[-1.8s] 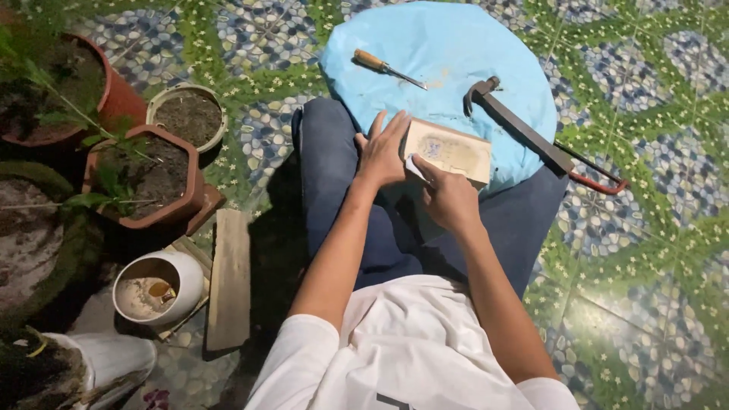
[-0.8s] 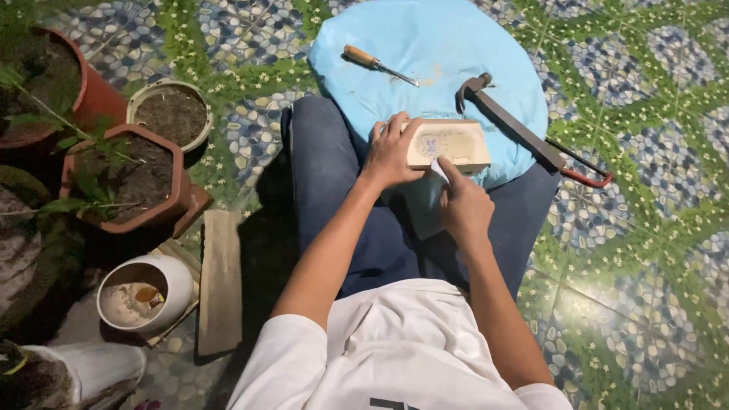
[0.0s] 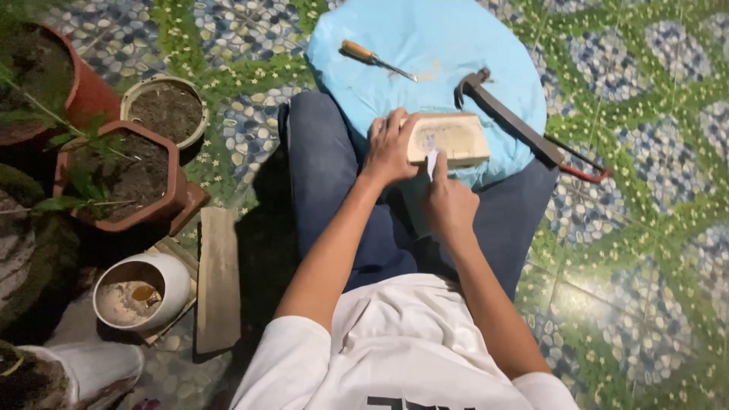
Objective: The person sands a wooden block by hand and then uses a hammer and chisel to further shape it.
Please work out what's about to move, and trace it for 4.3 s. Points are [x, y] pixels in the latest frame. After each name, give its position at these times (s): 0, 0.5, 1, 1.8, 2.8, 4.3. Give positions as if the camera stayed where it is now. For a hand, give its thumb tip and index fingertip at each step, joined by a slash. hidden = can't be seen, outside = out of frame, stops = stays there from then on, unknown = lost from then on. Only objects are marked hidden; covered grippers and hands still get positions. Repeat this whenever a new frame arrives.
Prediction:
pale wooden block: [448, 139] [445, 141] [438, 152] [433, 155] [429, 157] [439, 152]
folded piece of sandpaper: [432, 164] [429, 165] [420, 173] [418, 172] [415, 171] [421, 174]
left hand: [413, 161]/[421, 114] [412, 165]/[418, 116] [406, 173]/[411, 128] [410, 174]/[407, 130] [409, 174]/[403, 134] [408, 174]/[412, 131]
right hand: [438, 186]/[445, 151] [430, 195]/[441, 155] [424, 197]/[432, 163] [420, 195]/[428, 164] [416, 190]/[422, 164] [425, 195]/[430, 166]

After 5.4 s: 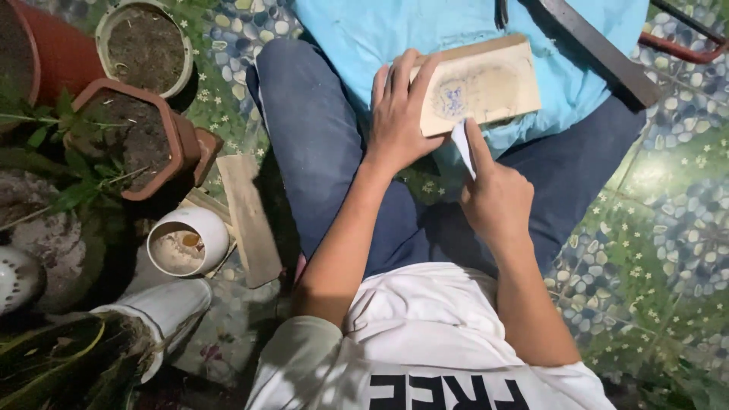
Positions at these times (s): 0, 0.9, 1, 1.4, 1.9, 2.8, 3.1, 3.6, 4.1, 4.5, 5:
pale wooden block: [476, 85] [490, 46] [493, 49] [496, 46] [499, 45] [510, 39] [505, 49] [500, 55] stops
folded piece of sandpaper: [462, 145] [469, 118] [468, 116] [478, 91] [452, 103] [457, 107] [455, 103] [455, 105] [454, 101] [462, 104] [467, 124]
left hand: [445, 131]/[436, 57] [455, 95]/[453, 10] [458, 98]/[456, 13] [455, 102]/[457, 12] [451, 79]/[459, 9] [455, 77]/outside [444, 93]/[464, 12] [442, 98]/[462, 16] [446, 96]/[462, 17] [443, 98]/[459, 13] [448, 104]/[464, 18]
right hand: [474, 184]/[471, 121] [466, 145]/[483, 83] [456, 146]/[484, 93] [474, 118]/[489, 61] [454, 129]/[449, 83] [466, 130]/[452, 88] [463, 125]/[452, 82] [469, 128]/[453, 85] [466, 123]/[451, 81] [480, 120]/[457, 76] [493, 143]/[462, 90]

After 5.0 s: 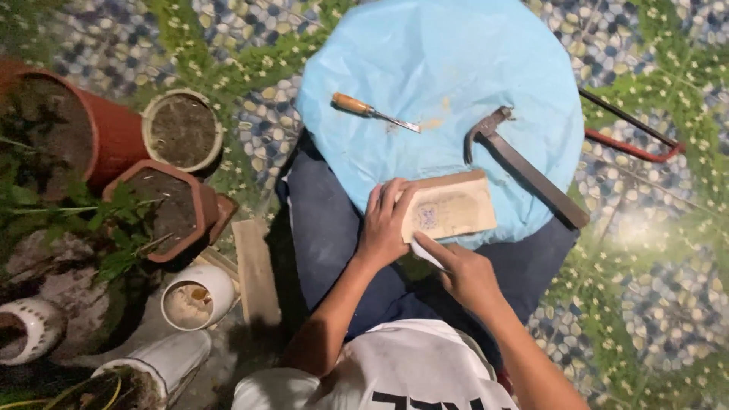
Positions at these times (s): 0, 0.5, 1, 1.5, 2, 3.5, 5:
folded piece of sandpaper: [425, 253] [422, 248] [437, 252] [436, 253] [429, 252] [403, 257] [398, 244]
left hand: [412, 232]/[419, 184] [409, 230]/[414, 181] [415, 231]/[416, 182] [420, 234]/[413, 183] [415, 230]/[413, 181] [415, 217]/[408, 181] [398, 215]/[398, 176]
right hand: [446, 266]/[419, 232] [446, 260]/[413, 230] [461, 265]/[430, 234] [453, 269]/[431, 235] [444, 272]/[427, 233] [418, 272]/[399, 240] [405, 267]/[404, 222]

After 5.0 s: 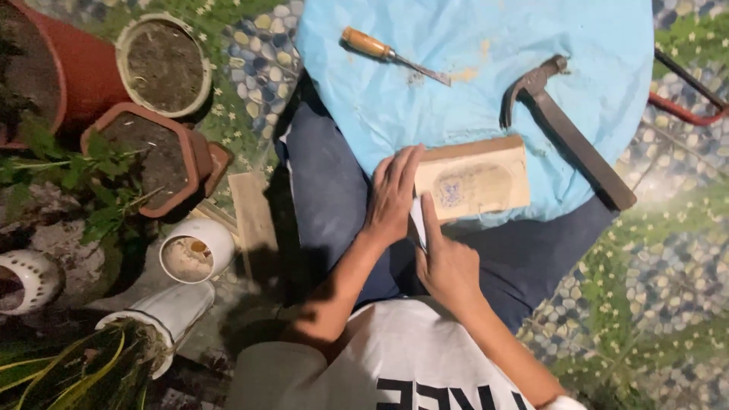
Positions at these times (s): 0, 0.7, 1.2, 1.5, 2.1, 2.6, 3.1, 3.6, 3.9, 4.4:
right hand: [424, 245]/[427, 197] [415, 235]/[429, 188] [418, 252]/[433, 202] [420, 243]/[431, 192] [423, 231]/[424, 184] [428, 246]/[427, 194] [427, 253]/[426, 202] [425, 231]/[418, 183] [428, 241]/[423, 193] [424, 237]/[418, 188]

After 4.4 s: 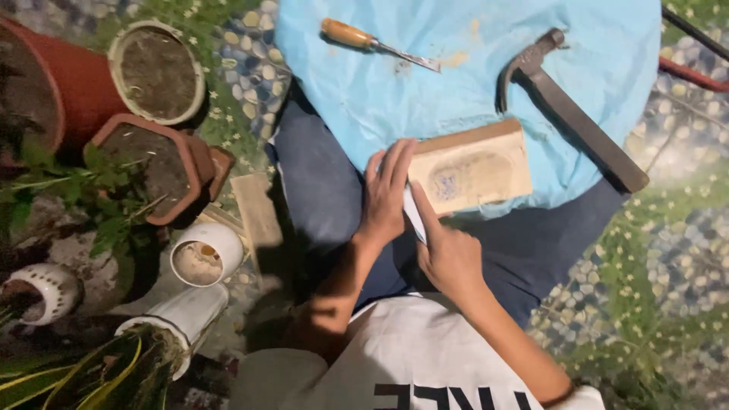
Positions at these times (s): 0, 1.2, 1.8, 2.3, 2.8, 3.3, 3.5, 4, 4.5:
folded piece of sandpaper: [413, 212] [419, 231] [413, 210] [475, 177] [456, 145] [449, 145] [436, 150] [441, 151] [448, 148]
left hand: [415, 182]/[417, 139] [419, 186]/[419, 141] [422, 182]/[418, 140] [449, 209]/[424, 142] [454, 210]/[425, 141] stops
right hand: [426, 236]/[418, 186] [433, 256]/[426, 206] [426, 237]/[419, 185] [473, 190]/[483, 176] [464, 153]/[467, 122] [461, 155]/[461, 128] [449, 160]/[445, 136] [451, 161]/[449, 137] [462, 156]/[459, 138]

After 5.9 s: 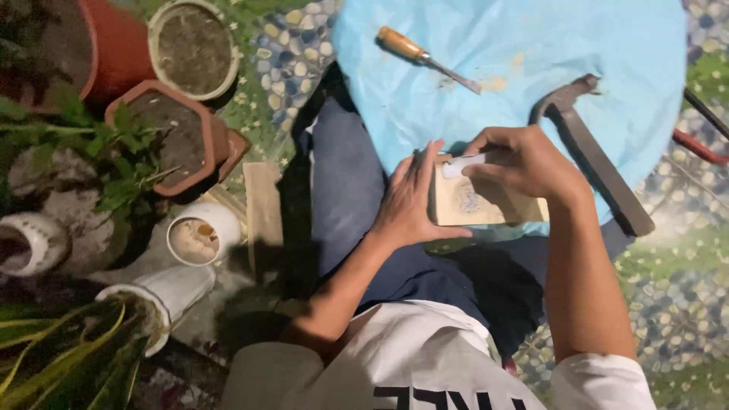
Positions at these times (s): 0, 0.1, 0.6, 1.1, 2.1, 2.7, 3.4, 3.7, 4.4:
folded piece of sandpaper: [462, 166] [452, 171] [450, 178] [536, 174] [573, 249] [556, 220] [597, 237] [587, 238] [579, 227]
left hand: [472, 238]/[437, 140] [477, 229]/[434, 138] [472, 227]/[439, 146] [467, 223]/[436, 151] [459, 225]/[439, 150] [463, 222]/[446, 148] [465, 221]/[449, 150] [472, 211]/[455, 146] [467, 209]/[454, 147]
right hand: [472, 176]/[472, 158] [464, 180]/[462, 163] [463, 184]/[457, 167] [530, 191]/[545, 171] [562, 239]/[573, 218] [544, 222]/[545, 205] [591, 253]/[596, 236] [581, 253]/[584, 238] [573, 241]/[579, 226]

